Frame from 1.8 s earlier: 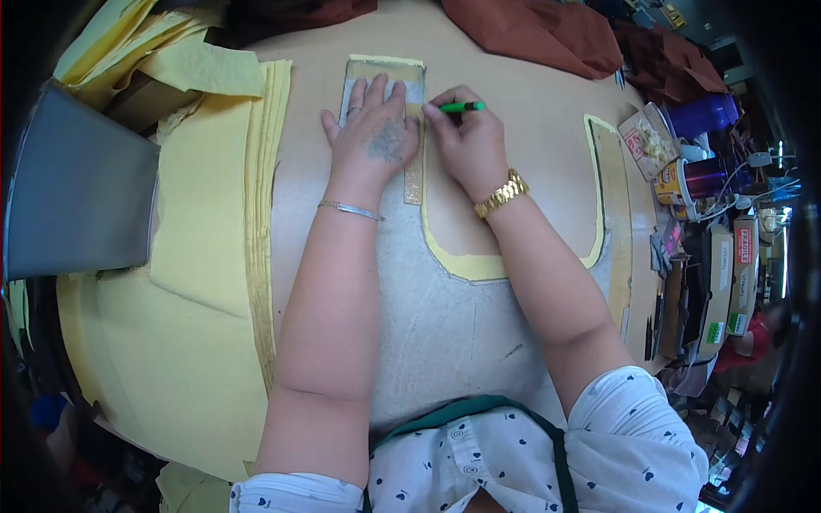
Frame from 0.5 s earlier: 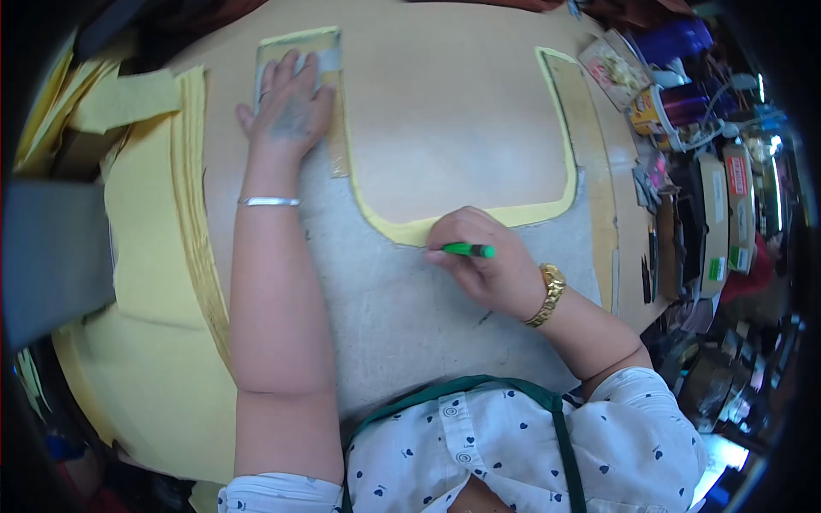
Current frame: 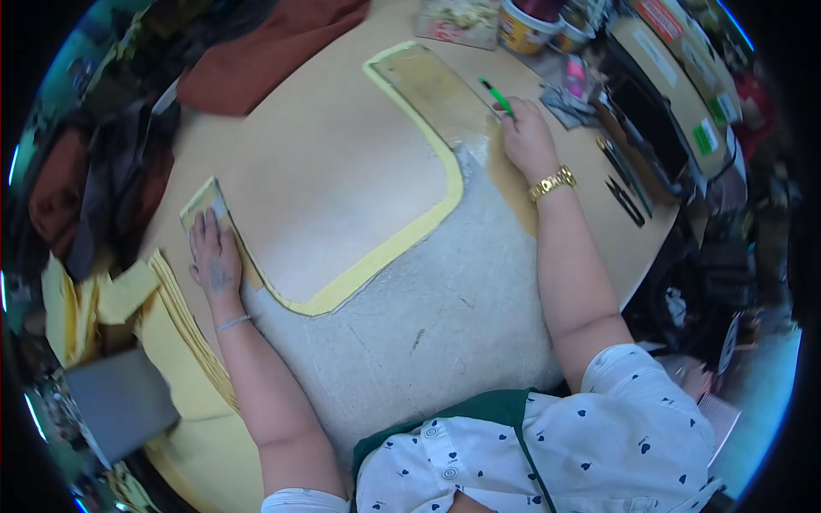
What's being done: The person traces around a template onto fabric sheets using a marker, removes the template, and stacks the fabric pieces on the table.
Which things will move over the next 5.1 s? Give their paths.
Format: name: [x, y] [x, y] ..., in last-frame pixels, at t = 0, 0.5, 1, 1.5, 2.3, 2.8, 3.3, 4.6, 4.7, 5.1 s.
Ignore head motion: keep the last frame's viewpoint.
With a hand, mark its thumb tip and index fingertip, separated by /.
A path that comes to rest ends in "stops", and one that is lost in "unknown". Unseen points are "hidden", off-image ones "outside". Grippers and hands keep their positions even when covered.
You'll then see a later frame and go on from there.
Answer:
green marking pencil: [498, 97] [494, 106] [491, 106] [488, 106] [491, 103] [492, 106] [431, 133] [384, 72] [364, 69] [292, 249]
grey U-shaped template: [410, 327] [472, 303] [468, 296] [465, 296] [467, 290] [425, 319] [415, 324] [436, 317] [431, 318] [422, 328]
left hand: [227, 229]/[208, 212] [425, 143]/[402, 120] [431, 139]/[409, 112] unknown
right hand: [505, 114]/[504, 107] [503, 124]/[502, 122] [506, 128]/[501, 125] [497, 133]/[497, 116] [508, 129]/[500, 126] [496, 131]/[496, 119] [406, 155]/[401, 151] [385, 87]/[390, 85] [355, 58]/[361, 55] [287, 275]/[290, 269]

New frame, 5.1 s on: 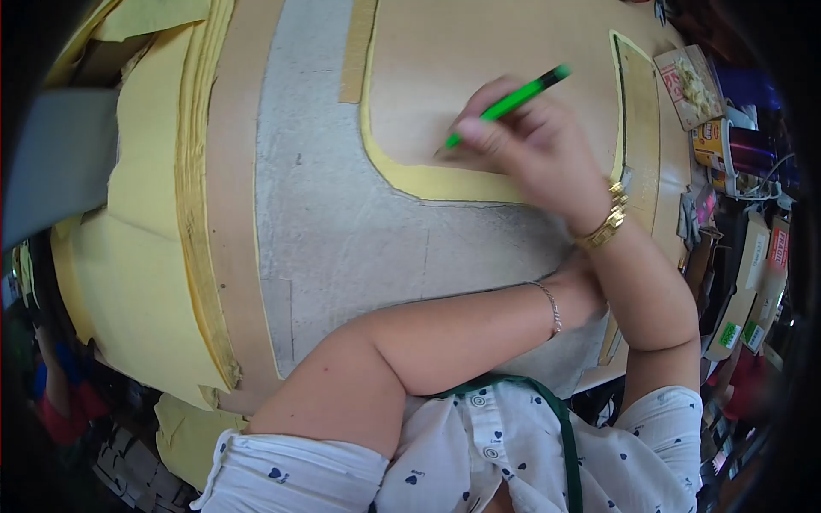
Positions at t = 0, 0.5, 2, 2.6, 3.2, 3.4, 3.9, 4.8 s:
green marking pencil: [505, 106] [579, 198] [645, 43] [635, 43] [697, 107] [693, 107] stops
grey U-shaped template: [443, 269] [446, 270] [523, 267] stops
left hand: [627, 298]/[633, 268] [618, 306]/[632, 263] [641, 117]/[637, 78] [638, 117]/[636, 80] [645, 140]/[644, 91] [644, 140]/[642, 91] [647, 98]/[642, 72] [647, 56]/[637, 47]
right hand: [468, 126]/[465, 120] [544, 208]/[548, 201] [660, 37]/[656, 42] [646, 33]/[650, 34] [696, 98]/[694, 98] [687, 95]/[687, 95] [697, 99]/[684, 95] [700, 101]/[689, 99]

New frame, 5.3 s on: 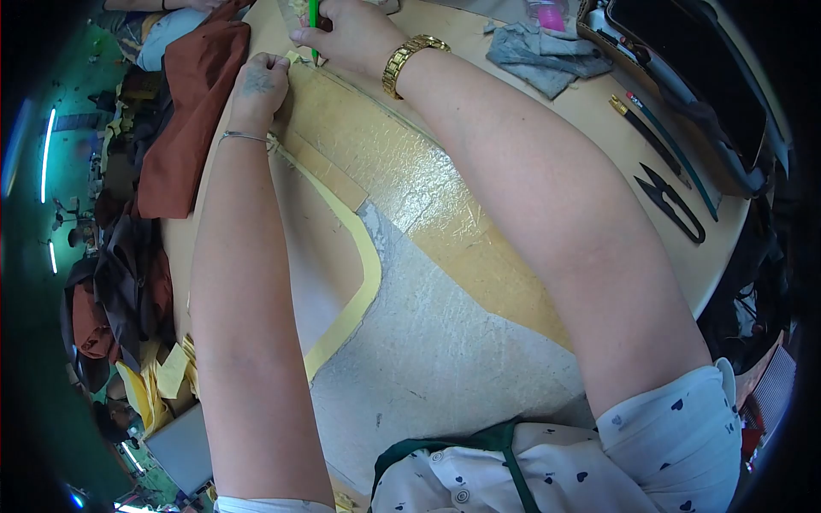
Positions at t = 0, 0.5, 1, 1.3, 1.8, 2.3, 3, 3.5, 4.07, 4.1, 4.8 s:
green marking pencil: [313, 21] [299, 25] [309, 22] [306, 26] [461, 116] [489, 166] [521, 166] [461, 116] [575, 242] [534, 204] [630, 488]
grey U-shaped template: [423, 359] [423, 359] [414, 354] [415, 354] [415, 366] [414, 367] [428, 394] [431, 398] [447, 403] [447, 403] [403, 451]
left hand: [286, 60]/[280, 65] [288, 61]/[281, 62] [295, 103]/[275, 87] [310, 98]/[285, 82] [333, 110]/[280, 85] [333, 110]/[277, 84] [528, 288]/[439, 200] [531, 289]/[436, 201] [526, 284]/[442, 201] [525, 284]/[444, 202] [459, 374]/[432, 352]
right hand: [297, 31]/[317, 25] [285, 52]/[303, 39] [295, 42]/[314, 36] [294, 46]/[317, 36] [407, 137]/[421, 128] [439, 183]/[460, 169] [492, 190]/[501, 178] [441, 161]/[453, 141] [549, 278]/[557, 249] [514, 242]/[520, 212] [618, 490]/[616, 484]

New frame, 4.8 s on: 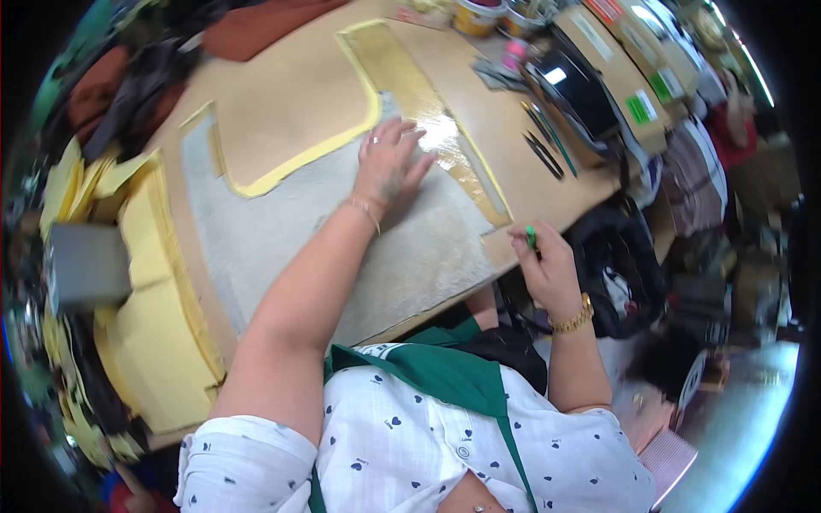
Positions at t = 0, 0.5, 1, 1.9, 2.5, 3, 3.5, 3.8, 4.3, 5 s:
green marking pencil: [530, 239] [488, 149] [471, 210] [533, 171] [541, 150] [541, 147] [536, 153] [539, 151] [539, 161] [538, 161]
grey U-shaped template: [340, 237] [328, 256] [317, 292] [382, 237] [399, 193] [407, 188] [411, 196] [406, 205] [388, 221] [390, 226]
yellow fabric sheet: [308, 156] [308, 156] [308, 156] [312, 171] [199, 379] outside outside stops
left hand: [417, 153]/[412, 131] [224, 297]/[215, 290] [206, 328]/[210, 335] [249, 312]/[226, 317] [128, 468]/[123, 454] outside outside outside [278, 382]/[262, 368] [281, 367]/[262, 351]
right hand: [521, 240]/[518, 234] [465, 169]/[482, 169] [453, 235]/[476, 203] [519, 175]/[528, 167] [527, 163]/[534, 157] [526, 160]/[534, 156] [522, 163]/[536, 155] [525, 161]/[538, 156] [519, 170]/[534, 164] [519, 170]/[538, 158]

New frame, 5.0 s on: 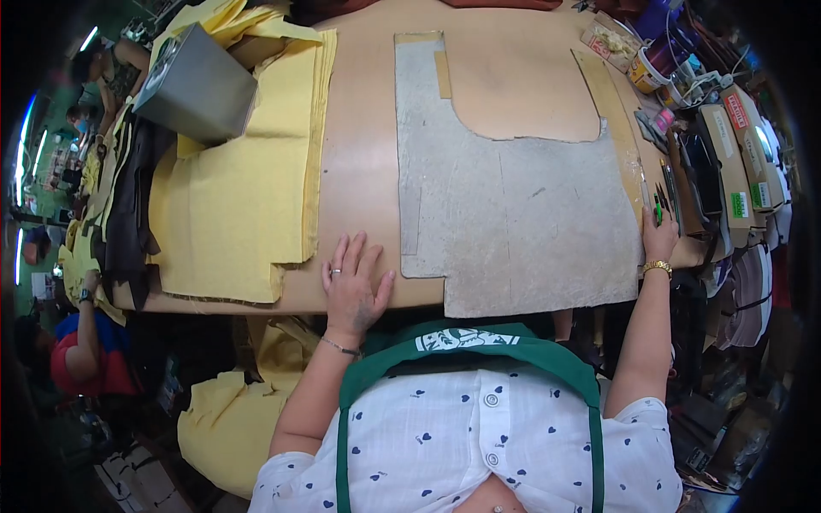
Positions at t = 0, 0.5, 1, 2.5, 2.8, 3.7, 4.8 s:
green marking pencil: [658, 210] [658, 214] [658, 214] hidden hidden hidden [678, 147]
right hand: [645, 209]/[659, 208] [719, 198]/[714, 176] [773, 315]/[775, 271] unknown

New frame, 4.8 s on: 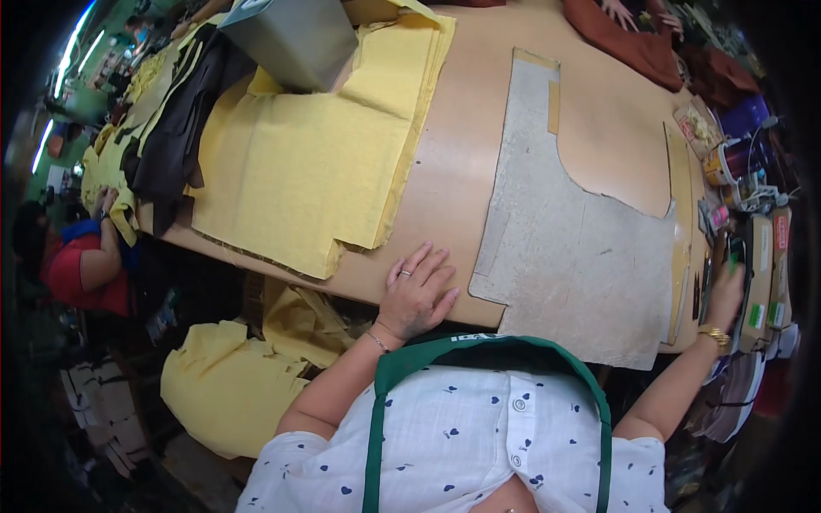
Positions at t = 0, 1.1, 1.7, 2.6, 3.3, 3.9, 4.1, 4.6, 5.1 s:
green marking pencil: [732, 260] [700, 286] [700, 288] [698, 290] [698, 289] [693, 289] [638, 234] [618, 197] [694, 265]
grey U-shaped template: [584, 256] [586, 256] [583, 262] [587, 262] [588, 264] [606, 274] [577, 327] stops
yellow fabric sheet: [301, 167] [307, 158] [306, 169] [306, 153] [169, 168] [507, 158] [502, 158] [472, 181] [570, 215]
yellow fabric sheet: hidden hidden hidden [390, 194] [390, 194] [390, 194] [335, 144] [281, 177] [309, 168]
left hand: [454, 292]/[451, 272] [298, 124]/[266, 121] [334, 231]/[300, 217] [352, 137]/[340, 151] [100, 195]/[122, 147] [569, 225]/[575, 190] [352, 181]/[320, 150] [247, 201]/[257, 191] [199, 247]/[193, 244]
right hand: [735, 262]/[746, 259] [692, 288]/[694, 293] [692, 286]/[694, 292] [691, 287]/[691, 292] [690, 287]/[690, 292] [689, 284]/[692, 290] [631, 240]/[646, 241] [608, 203]/[611, 204] [682, 259]/[681, 258]

